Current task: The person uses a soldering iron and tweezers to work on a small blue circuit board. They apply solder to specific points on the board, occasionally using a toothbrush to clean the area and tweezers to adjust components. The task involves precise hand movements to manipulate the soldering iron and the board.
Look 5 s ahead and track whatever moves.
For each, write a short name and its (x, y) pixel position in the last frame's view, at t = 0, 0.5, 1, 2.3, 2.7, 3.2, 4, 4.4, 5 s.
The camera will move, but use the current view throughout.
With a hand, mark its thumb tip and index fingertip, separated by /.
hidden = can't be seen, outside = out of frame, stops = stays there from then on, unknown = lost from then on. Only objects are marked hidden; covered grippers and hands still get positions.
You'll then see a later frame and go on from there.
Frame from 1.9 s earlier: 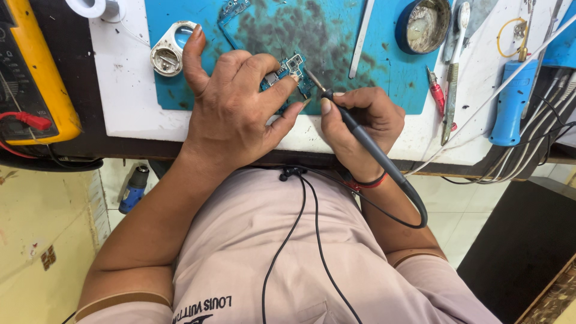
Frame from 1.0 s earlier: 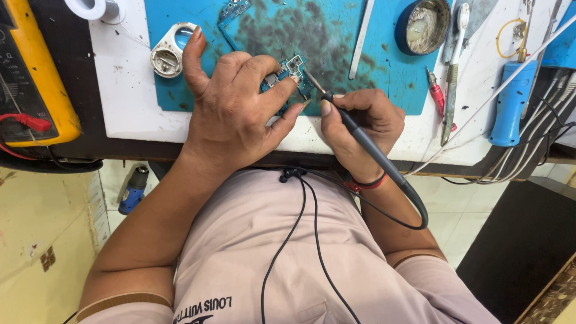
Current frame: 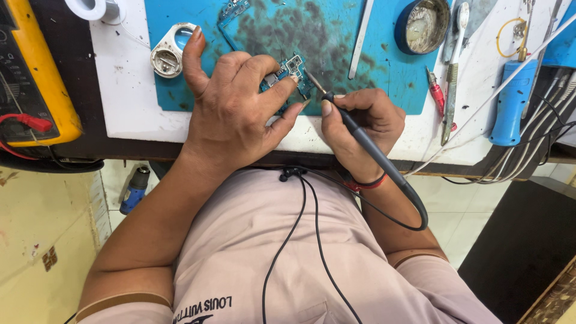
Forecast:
black soldering iron: (366, 143) (367, 143) (376, 122) (315, 65) stops
metal tweezers: (360, 38) (360, 38) (360, 38) hidden (470, 68) (475, 76) (472, 72) (439, 91) (347, 121)
left hand: (290, 109)/(287, 88) (293, 107)/(287, 86) (293, 109)/(287, 89) (289, 110)/(278, 86) (289, 107)/(280, 83) stops
right hand: (328, 103)/(342, 104) (329, 103)/(343, 105) (345, 81)/(356, 81) (370, 15)/(371, 5) (465, 53)/(493, 27) (453, 56)/(467, 43) (450, 51)/(461, 39) (421, 81)/(433, 67) (333, 110)/(338, 102)

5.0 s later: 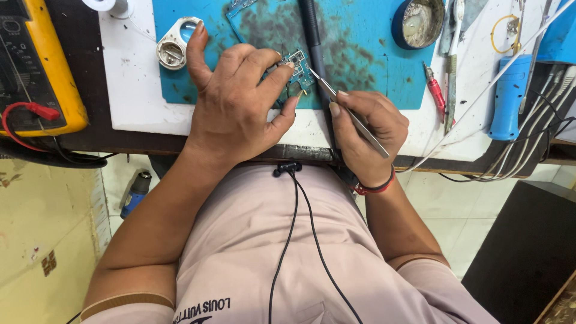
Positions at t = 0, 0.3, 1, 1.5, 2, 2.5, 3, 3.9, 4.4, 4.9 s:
black soldering iron: (318, 63) (318, 63) (318, 63) (318, 63) (318, 63) (318, 63) (316, 51) (393, 68) (410, 95) (368, 141)
metal tweezers: (351, 115) (343, 117) (329, 123) (327, 121) (334, 126) (322, 141) (226, 74) (240, 74) (256, 89) (259, 86)
left hand: (289, 99)/(285, 73) (290, 98)/(285, 72) (288, 99)/(285, 73) (289, 100)/(285, 73) (291, 100)/(286, 72) (285, 109)/(306, 97) (275, 72)/(266, 62) (285, 76)/(275, 67) (296, 78)/(284, 74) (295, 77)/(283, 71)
right hand: (337, 104)/(342, 95) (329, 108)/(334, 98) (317, 124)/(313, 112) (317, 122)/(310, 110) (324, 122)/(325, 110) (310, 133)/(319, 122) (313, 70)/(331, 44) (403, 78)/(399, 50) (407, 89)/(421, 71) (340, 110)/(351, 107)

